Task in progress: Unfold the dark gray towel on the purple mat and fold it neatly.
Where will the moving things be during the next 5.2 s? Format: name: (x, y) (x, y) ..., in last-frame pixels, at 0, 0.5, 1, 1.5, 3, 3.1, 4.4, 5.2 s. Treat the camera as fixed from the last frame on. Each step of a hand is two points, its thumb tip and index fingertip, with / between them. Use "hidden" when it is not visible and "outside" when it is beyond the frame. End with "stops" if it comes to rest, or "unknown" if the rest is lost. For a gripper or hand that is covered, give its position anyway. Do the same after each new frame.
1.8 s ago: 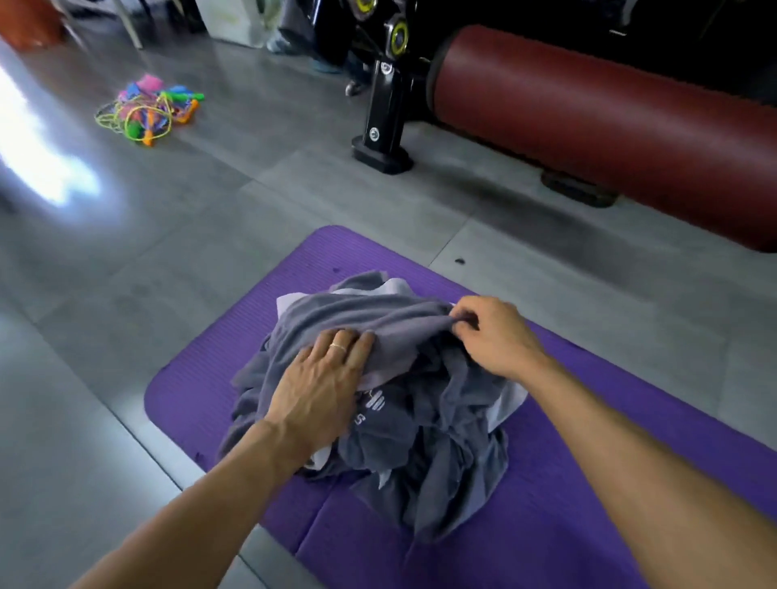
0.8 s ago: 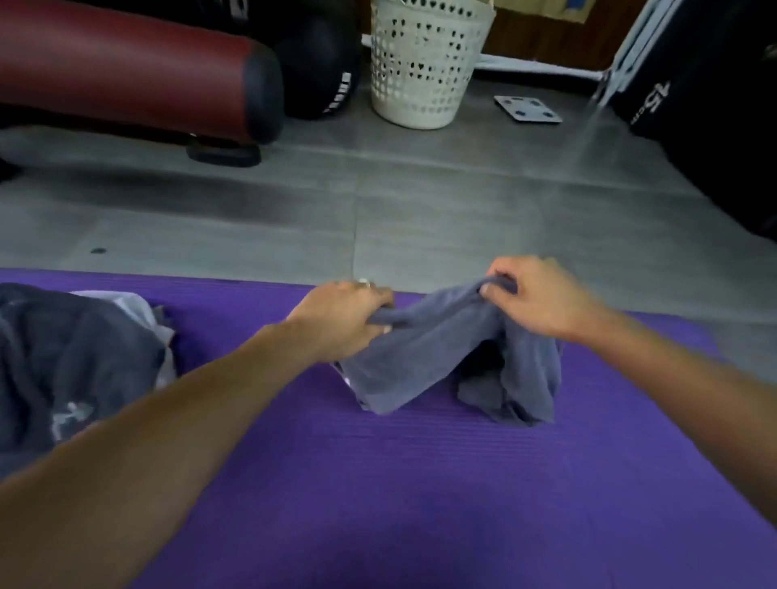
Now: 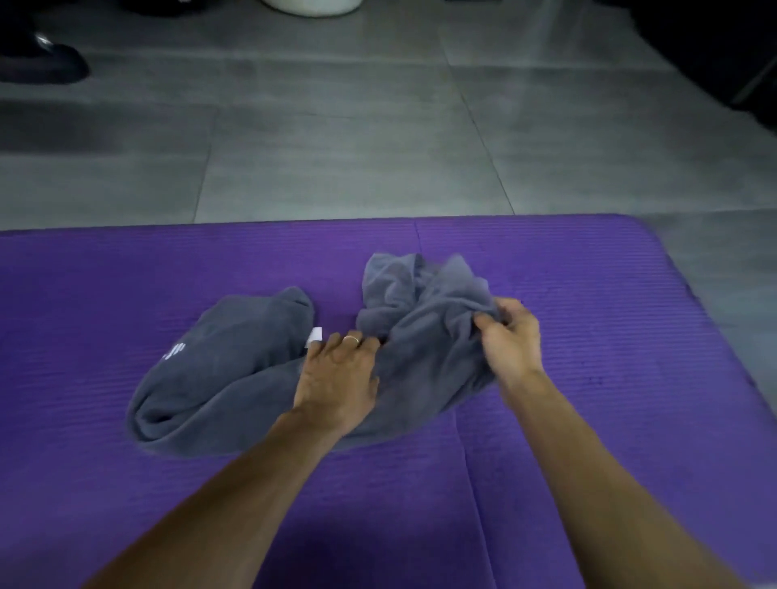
dark gray towel: (376, 383) (357, 397) (488, 355) (468, 380) (431, 387) (429, 376) (327, 436) (245, 408)
left hand: (382, 370)/(378, 334) (466, 396)/(453, 352) (467, 369)/(484, 352) (477, 400)/(462, 373) (329, 428)/(356, 376) (324, 406)/(346, 373) (152, 438)/(75, 388) (79, 431)/(51, 434)
right hand: (478, 318)/(476, 313) (508, 304)/(501, 266) (688, 350)/(702, 353) (531, 294)/(548, 264) (427, 460)/(441, 430) (357, 443)/(374, 401) (189, 387)/(211, 345) (104, 326)/(130, 311)

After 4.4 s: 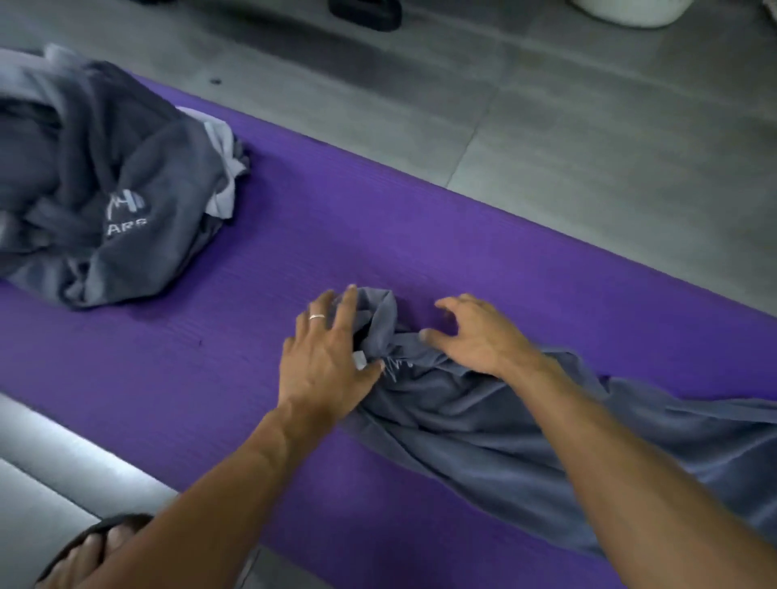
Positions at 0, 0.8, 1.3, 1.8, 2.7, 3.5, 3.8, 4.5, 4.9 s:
dark gray towel: (534, 455) (458, 381) (417, 356) (376, 340) (369, 348) (480, 380) (500, 383) (496, 347) (486, 377)
left hand: (378, 361)/(347, 290) (320, 321)/(299, 312) (252, 329)/(252, 324) (200, 335)/(192, 347) (275, 333)/(245, 303) (467, 247)/(476, 236) (467, 262)/(478, 264) (496, 418)/(511, 404) (505, 523)/(508, 510)
right hand: (417, 334)/(435, 305) (384, 251)/(394, 246) (373, 200)/(357, 187) (365, 174)/(345, 179) (293, 203)/(297, 178) (551, 304)/(558, 287) (555, 304)/(558, 301) (582, 435)/(584, 426) (587, 568)/(586, 551)

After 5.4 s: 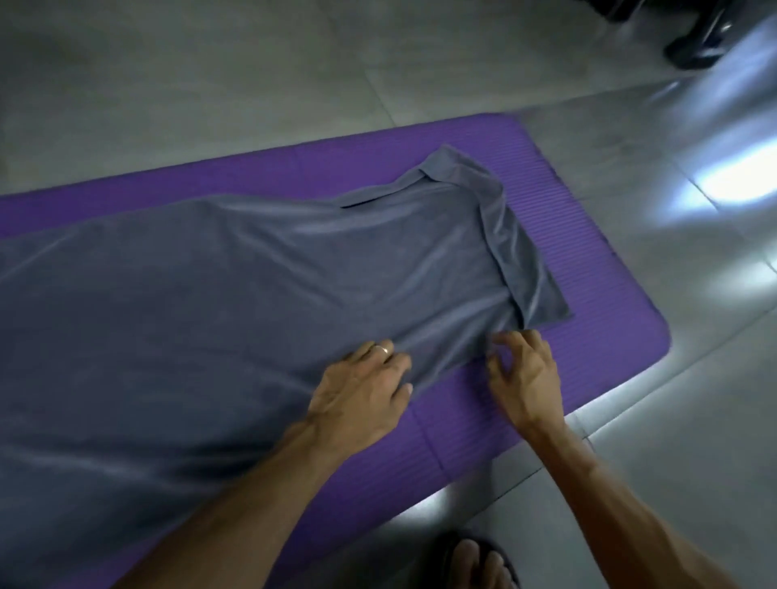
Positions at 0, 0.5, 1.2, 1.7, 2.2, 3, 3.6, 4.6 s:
dark gray towel: (243, 328) (348, 301) (356, 293) (370, 289) (405, 295) (441, 281) (422, 299) (422, 303)
left hand: (411, 382)/(404, 372) (511, 351)/(499, 355) (360, 184)/(350, 177) (378, 188)/(368, 171) (459, 203)/(467, 204) (487, 161)/(489, 160) (505, 206)/(501, 173) (481, 179)/(499, 171)
right hand: (491, 359)/(492, 344) (564, 315)/(565, 301) (396, 170)/(392, 166) (476, 194)/(473, 189) (507, 271)/(513, 270) (570, 270)/(579, 272) (496, 248)/(521, 232) (560, 278)/(564, 281)

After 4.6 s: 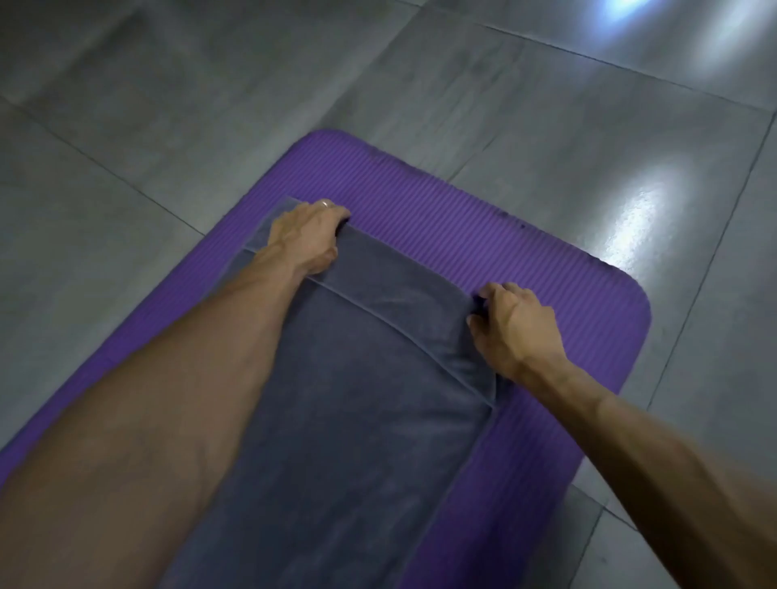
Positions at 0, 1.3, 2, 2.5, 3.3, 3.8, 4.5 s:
dark gray towel: (334, 443) outside outside outside outside outside outside
left hand: (325, 238)/(343, 210) outside outside outside outside outside outside
right hand: (473, 311)/(481, 304) outside outside outside outside outside outside

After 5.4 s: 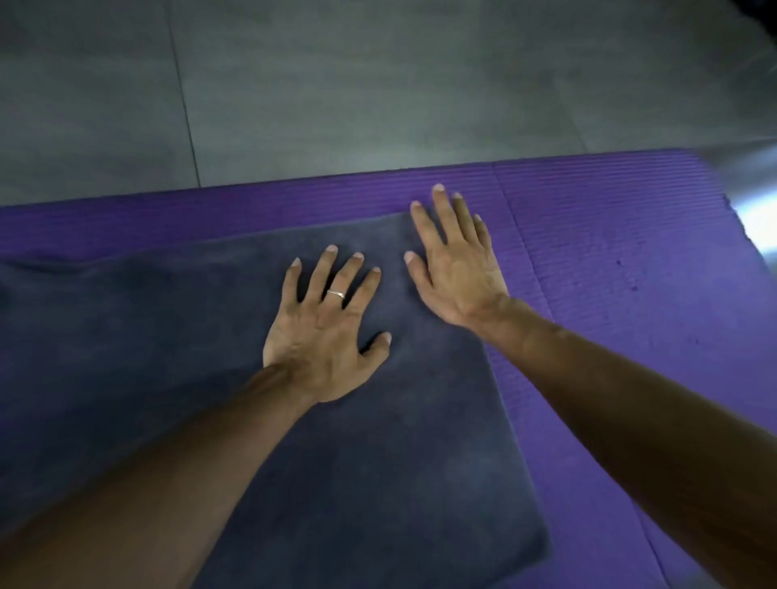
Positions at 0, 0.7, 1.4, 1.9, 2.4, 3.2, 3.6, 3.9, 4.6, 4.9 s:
dark gray towel: (279, 407) (321, 467) (267, 493) (163, 530) (162, 521) (186, 455) (284, 471) (292, 474) (295, 474) (348, 509)
left hand: (389, 329)/(373, 262) (557, 446)/(504, 440) (350, 526)/(346, 515) outside outside (315, 489)/(256, 444) (395, 478)/(348, 434) (365, 547)/(306, 507) outside outside/(268, 574)
right hand: (407, 255)/(415, 208) (491, 331)/(461, 277) (388, 293)/(383, 288) outside outside (312, 282)/(320, 265) (450, 377)/(470, 322) (369, 515)/(335, 470) (423, 428)/(389, 411) (426, 411)/(436, 413)

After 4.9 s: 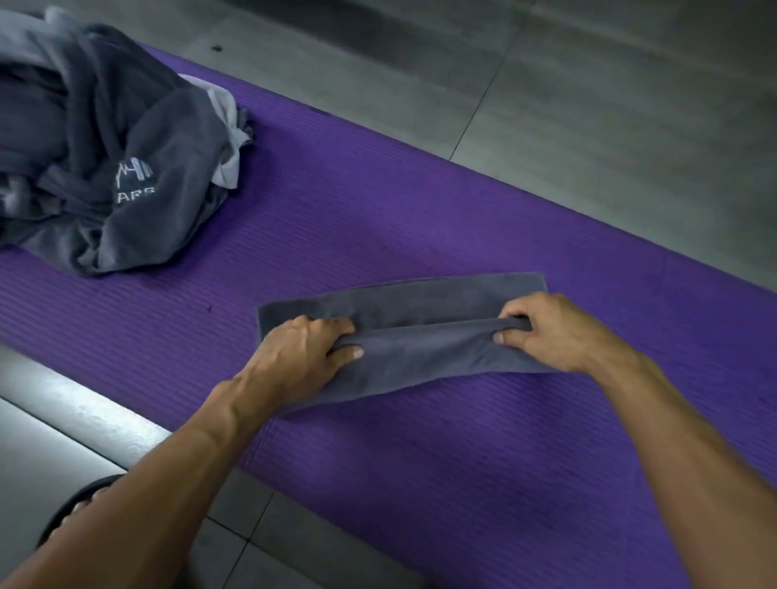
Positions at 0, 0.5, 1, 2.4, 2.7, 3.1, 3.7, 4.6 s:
dark gray towel: (413, 340) (410, 319) (404, 319) (393, 320) (397, 310) (432, 337) (477, 332) (476, 332)
left hand: (365, 342)/(354, 336) (337, 289)/(332, 286) (381, 340)/(382, 298) (288, 314)/(297, 301) (305, 249)/(308, 277) (400, 342)/(408, 322) (452, 347)/(443, 281) (442, 389)/(471, 371)
right hand: (494, 333)/(500, 338) (471, 280)/(475, 274) (411, 316)/(413, 283) (247, 395)/(288, 331) (314, 309)/(310, 318) (481, 296)/(463, 297) (507, 279)/(514, 277) (491, 333)/(474, 310)

